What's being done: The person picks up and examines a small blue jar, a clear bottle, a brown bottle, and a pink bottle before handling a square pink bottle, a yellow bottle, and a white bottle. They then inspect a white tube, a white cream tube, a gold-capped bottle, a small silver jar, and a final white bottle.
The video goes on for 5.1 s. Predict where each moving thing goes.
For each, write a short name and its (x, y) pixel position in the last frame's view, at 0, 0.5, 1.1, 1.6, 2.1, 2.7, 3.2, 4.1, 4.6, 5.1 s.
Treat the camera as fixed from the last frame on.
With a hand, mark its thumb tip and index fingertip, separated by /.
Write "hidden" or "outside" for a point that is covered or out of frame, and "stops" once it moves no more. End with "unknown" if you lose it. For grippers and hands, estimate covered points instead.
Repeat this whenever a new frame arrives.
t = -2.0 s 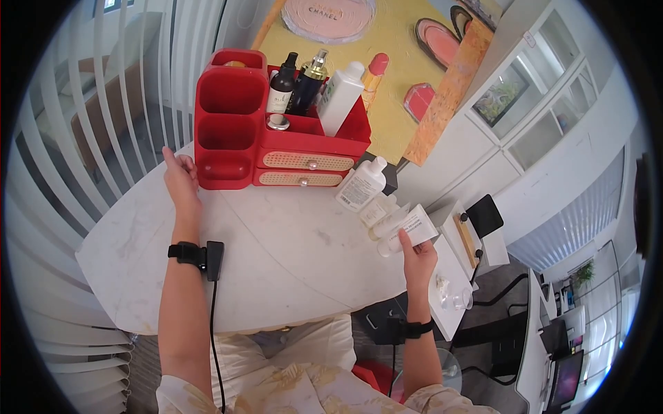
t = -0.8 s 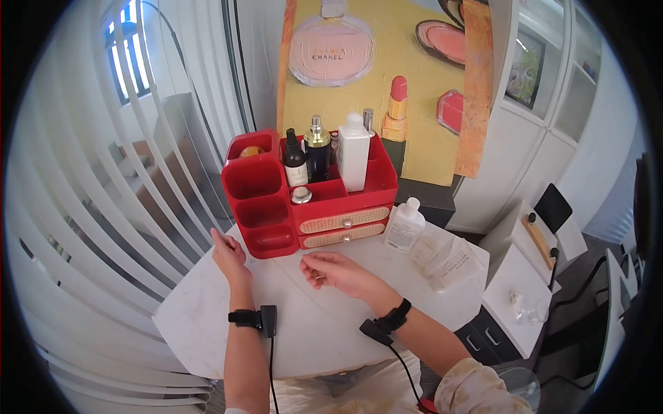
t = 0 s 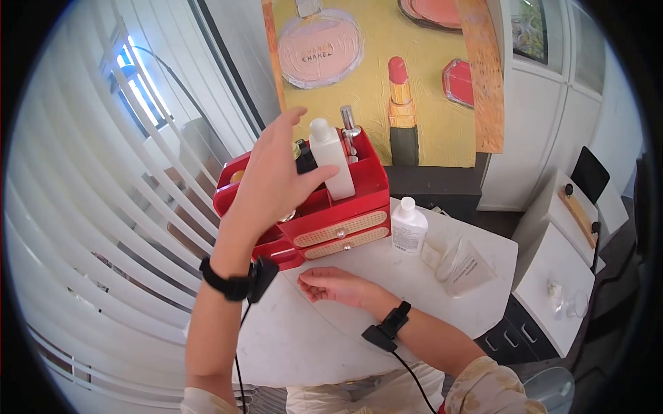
tall square white bottle: (331, 160) (341, 156) (228, 264) (235, 269) (241, 270) (238, 268) (238, 266) (235, 275) stops
dark gold-capped bottle: (304, 157) (304, 157) (304, 157) (304, 157) (304, 157) (304, 157) (304, 157) (294, 164) (220, 152) (221, 296)
left hand: (328, 168)/(300, 111) (341, 158)/(334, 112) (222, 282)/(212, 240) (233, 283)/(224, 249) (248, 286)/(235, 260) (253, 281)/(233, 265) (249, 276)/(226, 258) (308, 165)/(274, 117) (205, 134)/(181, 113) (224, 281)/(204, 274)

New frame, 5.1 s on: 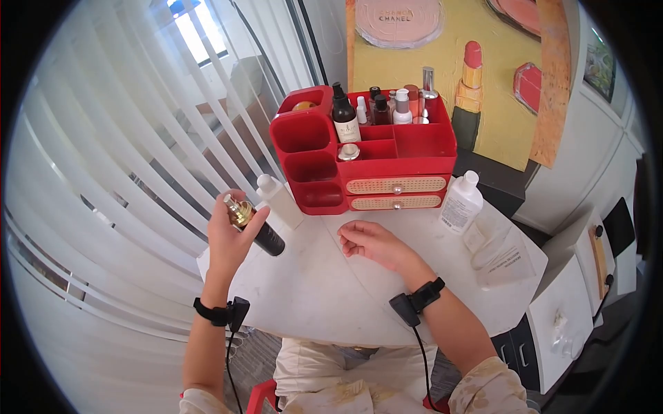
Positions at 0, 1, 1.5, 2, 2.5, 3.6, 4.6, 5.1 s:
dark spray bottle with cream label: (345, 116) (345, 116) (345, 109) (315, 86) (217, 210) (253, 240) stops
left hand: (265, 210)/(243, 198) (266, 155)/(244, 135) (362, 126)/(334, 98) (326, 84)/(303, 71) (226, 211)/(209, 198) (232, 208)/(212, 195) (452, 96)/(437, 83) (443, 88)/(438, 75)

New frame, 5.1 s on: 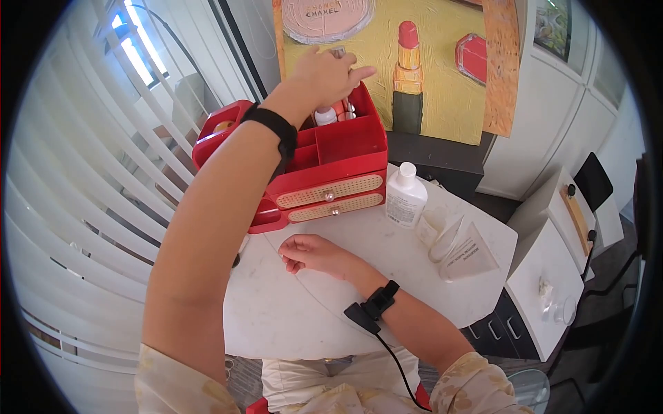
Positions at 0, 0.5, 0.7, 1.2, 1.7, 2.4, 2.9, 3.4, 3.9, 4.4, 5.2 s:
silver pump bottle: (343, 72) (334, 62) (299, 123) (246, 256) (242, 231) stops
small white pump bottle: (325, 116) (325, 116) (325, 116) (325, 116) (325, 116) (325, 116) (325, 116) (325, 116) (325, 116) (321, 109) (275, 140)
left hand: (364, 78)/(359, 64) (349, 19)/(326, 28) (315, 57)/(296, 75) (258, 247)/(245, 241) (258, 236)/(246, 214) (251, 230)/(233, 217) (291, 207)/(297, 229) (272, 208)/(281, 235) (275, 211)/(286, 237) (285, 211)/(292, 233) (275, 216)/(284, 219)
right hand: (282, 249)/(281, 255) (283, 250)/(280, 255) (284, 250)/(282, 255) (285, 247)/(281, 252) (285, 247)/(281, 253) (286, 248)/(281, 253) (288, 247)/(282, 250) (285, 248)/(282, 248) (288, 133)/(299, 121) (305, 107)/(315, 101) (259, 122)/(275, 112)

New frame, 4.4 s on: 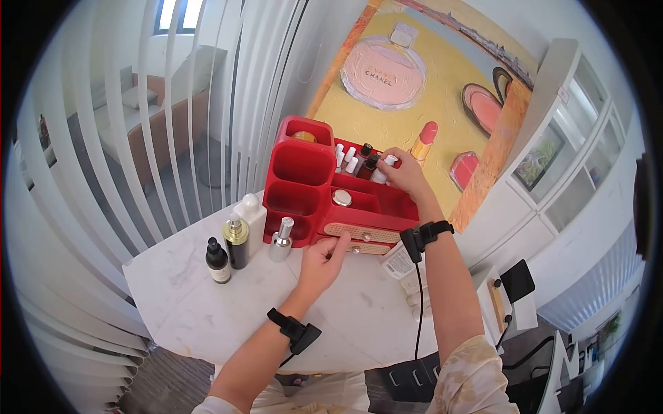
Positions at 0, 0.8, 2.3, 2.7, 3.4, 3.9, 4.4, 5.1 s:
small white pump bottle: (383, 170) (405, 190) (367, 260) (366, 261) (364, 258) (362, 261) (340, 259) (330, 247)
small coral-orange bottle: hidden hidden (335, 249) (338, 255) (333, 253) (309, 249) stops
left hand: (347, 237)/(337, 256) (343, 239)/(341, 243) (357, 250)/(349, 241) (357, 260)/(342, 250) (353, 260)/(338, 245) (328, 232)/(324, 236) (304, 222)/(310, 233) (307, 224)/(314, 240)
right hand: (377, 163)/(381, 161) (414, 177)/(418, 175) (364, 251)/(371, 244) (361, 258)/(368, 247) (356, 263)/(362, 250) (357, 267)/(361, 258) (343, 273)/(341, 252) (345, 262)/(344, 250)

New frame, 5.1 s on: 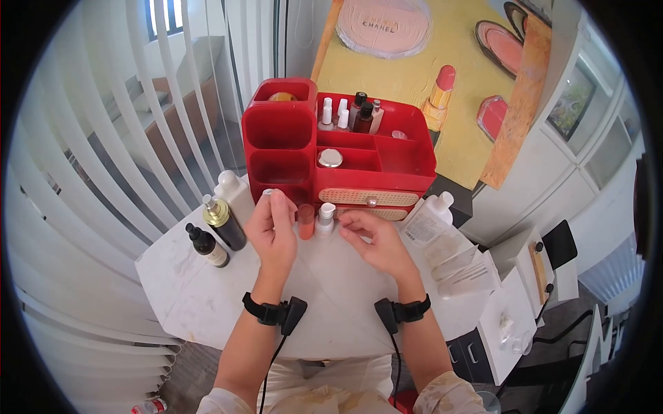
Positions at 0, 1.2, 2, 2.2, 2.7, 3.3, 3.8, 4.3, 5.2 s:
yellow bottle with black cap: (356, 108) (356, 101) (369, 82) (369, 174) (349, 230) (353, 231) (348, 236) (351, 239) (363, 245)
brown bottle with black cap: (364, 119) hidden (390, 110) (399, 202) (364, 249) (376, 239) (380, 237) (371, 244) (366, 269)
left hand: (278, 194)/(291, 211) (301, 199)/(305, 208) (300, 197)/(307, 207) (304, 198)/(309, 205) (376, 249)/(369, 231) (375, 242)/(379, 230) (356, 235)/(385, 224) (352, 237)/(382, 232) (382, 262)/(378, 262)
right hand: (344, 233)/(343, 219) (350, 104)/(358, 93) (386, 73)/(393, 61) (392, 160)/(393, 145) (362, 212)/(356, 201) (384, 211)/(376, 202) (398, 208)/(381, 197) (383, 218)/(374, 204) (371, 234)/(364, 223)

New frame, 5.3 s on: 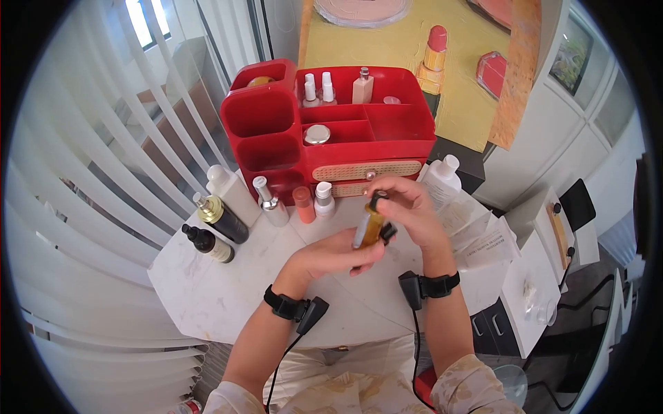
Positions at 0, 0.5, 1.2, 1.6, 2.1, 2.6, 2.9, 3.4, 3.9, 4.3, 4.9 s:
yellow bottle with black cap: (370, 221) (355, 204) (346, 201) stops
brown bottle with black cap: (383, 238) (374, 274) (375, 267) (360, 220) (370, 212) (369, 207) stops
square pink bottle: (363, 88) (363, 88) (363, 88) (363, 88) (363, 88) (363, 88) (363, 88) (363, 88) (363, 88) (364, 95) (366, 110)
left hand: (386, 251)/(386, 252) (376, 296)/(382, 287) (377, 291)/(384, 278) (378, 238)/(375, 233) (383, 244)/(374, 237) (380, 251)/(366, 253) (379, 251)/(366, 252) (380, 252)/(366, 254) (381, 254)/(366, 256) (380, 249)/(366, 255) (367, 213)/(372, 231)
right hand: (378, 204)/(370, 192) (357, 205)/(358, 186) (356, 203)/(354, 186) (375, 188)/(370, 177) (376, 203)/(379, 187) (371, 206)/(376, 192) (370, 204)/(375, 187) (377, 177)/(379, 173) (351, 102)/(352, 92) (338, 83)/(353, 90) (376, 108)/(373, 76)

